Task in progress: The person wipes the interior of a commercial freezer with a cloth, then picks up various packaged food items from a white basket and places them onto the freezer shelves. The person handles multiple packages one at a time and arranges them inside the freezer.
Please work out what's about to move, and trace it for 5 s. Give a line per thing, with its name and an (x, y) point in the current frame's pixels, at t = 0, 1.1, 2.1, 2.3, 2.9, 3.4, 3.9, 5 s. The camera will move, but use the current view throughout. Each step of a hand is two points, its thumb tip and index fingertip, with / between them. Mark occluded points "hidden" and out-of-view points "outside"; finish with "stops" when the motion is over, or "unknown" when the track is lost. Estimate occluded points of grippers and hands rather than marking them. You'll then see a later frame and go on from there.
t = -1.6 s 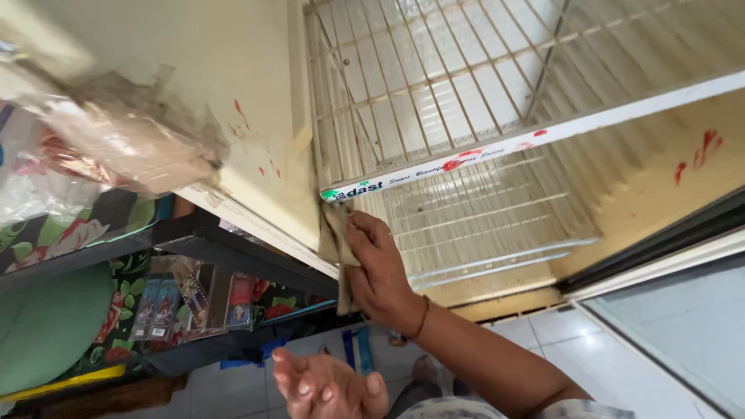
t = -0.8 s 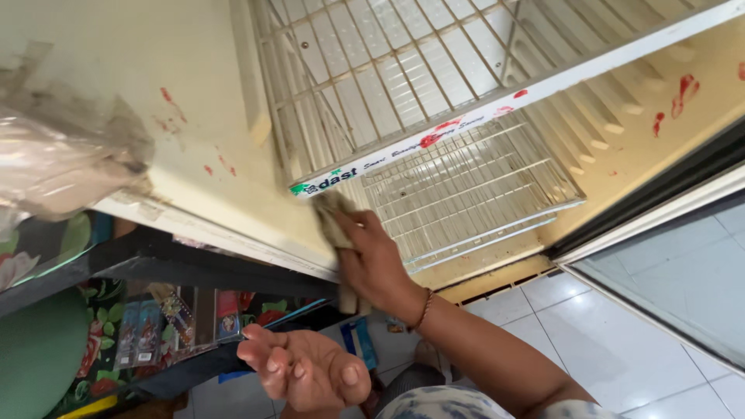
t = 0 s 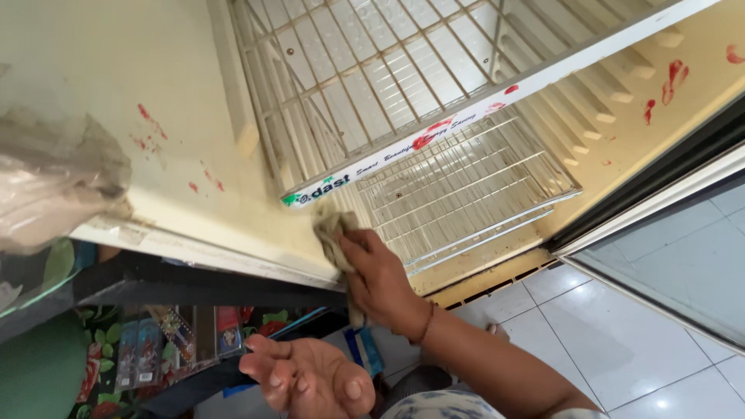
olive-beige cleaning cloth: (335, 239) (302, 252) (330, 259) (354, 251) (374, 256) (373, 252) (365, 261) (375, 250)
left hand: (337, 375)/(296, 365) (338, 353)/(312, 328) (351, 324)/(334, 277) (353, 328)/(338, 279) (371, 311)/(372, 284) (381, 332)/(375, 287) (389, 346)/(368, 316) (389, 328)/(370, 302)
right hand: (347, 257)/(332, 226) (346, 275)/(322, 248) (360, 285)/(341, 263) (360, 273)/(349, 255) (382, 278)/(369, 253) (382, 264)/(374, 247) (376, 286)/(363, 254) (394, 264)/(380, 246)

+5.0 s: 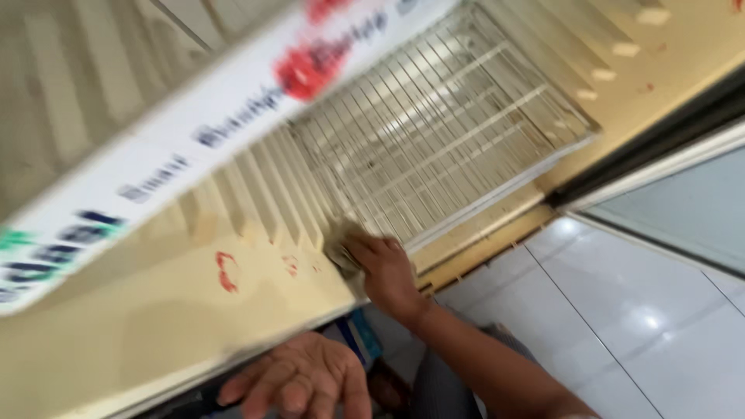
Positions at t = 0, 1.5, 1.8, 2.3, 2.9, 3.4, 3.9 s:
olive-beige cleaning cloth: (343, 247) (451, 152) (465, 117) (397, 162) (551, 92) (495, 39) (562, 107)
left hand: (360, 400)/(314, 389) (427, 245)/(419, 221) stops
right hand: (370, 261)/(348, 241) (488, 147)/(485, 136) (473, 135)/(476, 116) (412, 184)/(395, 166) (566, 122)/(564, 98) (512, 72)/(513, 46) (567, 132)/(565, 115)

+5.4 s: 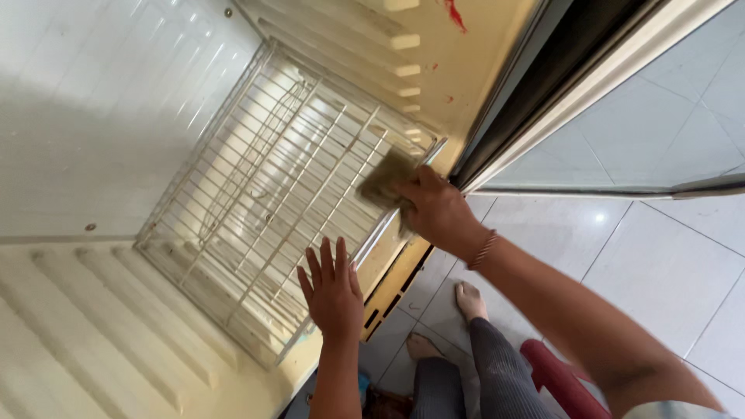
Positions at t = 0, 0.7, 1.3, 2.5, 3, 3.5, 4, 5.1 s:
olive-beige cleaning cloth: (391, 183) (430, 99) (446, 144) (433, 197) (449, 175) (438, 193) (448, 172) (480, 51)
left hand: (351, 264)/(341, 240) (352, 318)/(330, 294) (352, 307)/(336, 277) (350, 280)/(346, 256) (376, 223)/(397, 181) (380, 227)/(388, 182) (372, 225)/(392, 183) (386, 369)/(357, 333)
right hand: (404, 201)/(390, 182) (458, 157)/(456, 143) (434, 180)/(445, 147) (448, 180)/(459, 168) (449, 189)/(449, 165) (448, 188)/(457, 158) (448, 199)/(466, 158) (447, 96)/(444, 65)

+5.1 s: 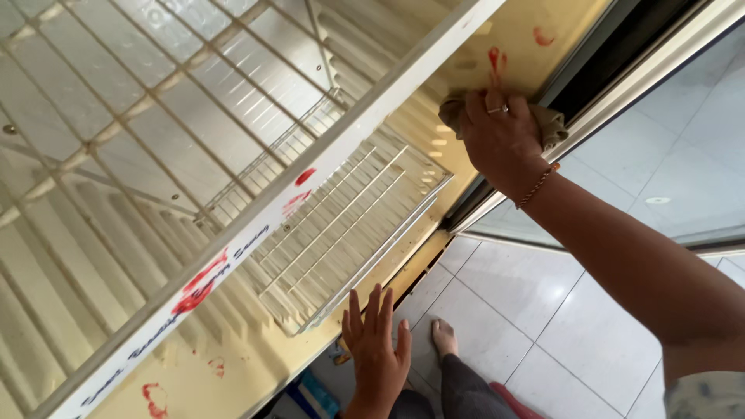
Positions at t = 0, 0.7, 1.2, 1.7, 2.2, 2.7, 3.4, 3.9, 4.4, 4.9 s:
olive-beige cleaning cloth: (495, 118) (509, 86) (510, 89) (490, 109) (453, 190) (502, 70) (486, 111) (495, 110) (526, 91) (517, 98)
left hand: (405, 322)/(389, 290) (439, 288)/(428, 254) (428, 288)/(415, 256) (425, 293)/(414, 261) (471, 239)/(443, 189) (503, 115)/(493, 81) (499, 133)/(487, 104) (502, 142)/(495, 121) (526, 128)/(520, 103) (526, 133)/(520, 100)
right hand: (471, 141)/(472, 122) (492, 117)/(484, 84) (483, 108)/(483, 84) (475, 125)/(464, 105) (462, 209)/(460, 207) (547, 133)/(528, 115) (534, 194)/(517, 179) (525, 208)/(510, 198) (544, 225)/(529, 214) (542, 227)/(527, 214)

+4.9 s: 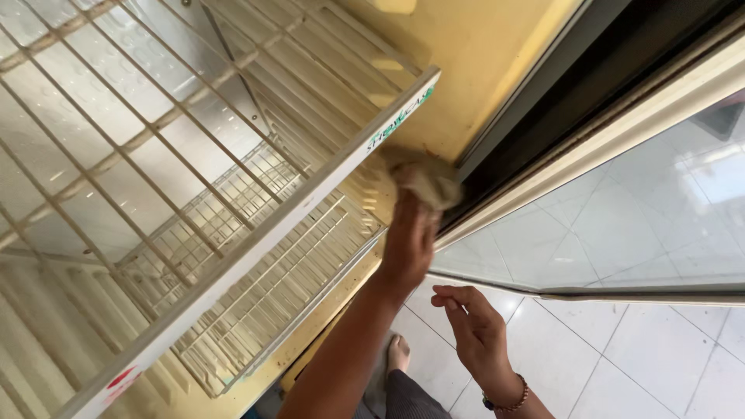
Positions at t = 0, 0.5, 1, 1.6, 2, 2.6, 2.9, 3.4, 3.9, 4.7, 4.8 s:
olive-beige cleaning cloth: (427, 183) (380, 215) (391, 304) (327, 324) (373, 323) (328, 334) (358, 330) (410, 336) (404, 342) (345, 382) (355, 406)
left hand: (436, 215)/(429, 186) (387, 235)/(382, 219) (366, 306)/(378, 290) (338, 361)/(316, 312) (323, 321)/(314, 290) (303, 346)/(295, 295) (336, 347)/(305, 294) (325, 357)/(323, 322) (353, 368)/(354, 350) (315, 341)/(349, 330) (324, 353)/(361, 339)
right hand: (449, 303)/(437, 290) (448, 309)/(439, 296) (412, 301)/(401, 286) (335, 353)/(330, 292) (433, 276)/(396, 270) (374, 400)/(354, 364) (400, 334)/(377, 323) (462, 258)/(439, 275) (418, 286)/(397, 301) outside outside

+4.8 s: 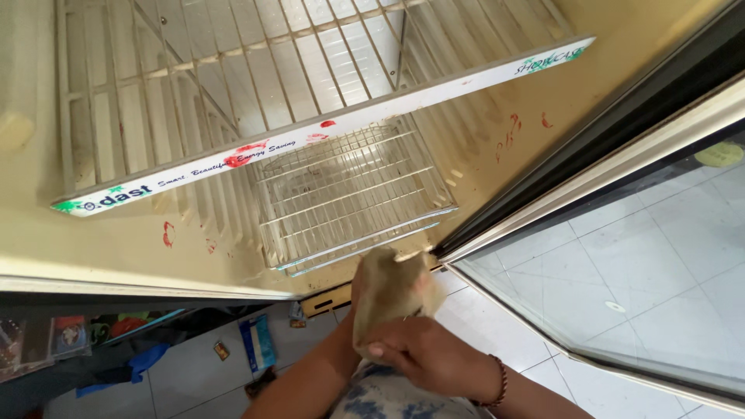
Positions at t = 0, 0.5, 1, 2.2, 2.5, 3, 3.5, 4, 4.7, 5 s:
olive-beige cleaning cloth: (391, 293) (383, 281) (422, 321) (429, 251) (389, 290) (400, 282) (344, 375) (297, 414) (309, 390) (335, 409)
left hand: (378, 255)/(410, 262) (376, 265)/(394, 268) (395, 294)/(420, 299) (355, 261)/(370, 248) (335, 270)/(381, 252) (376, 288)/(381, 278) (357, 363)/(363, 332) (253, 416)/(296, 364) outside/(271, 407) outside
right hand: (374, 352)/(373, 351) (415, 318)/(404, 321) (435, 300)/(421, 278) (414, 262)/(413, 257) (389, 278)/(384, 263) (407, 276)/(391, 260) (343, 392)/(328, 364) outside (297, 352)/(288, 369) (316, 376)/(315, 387)

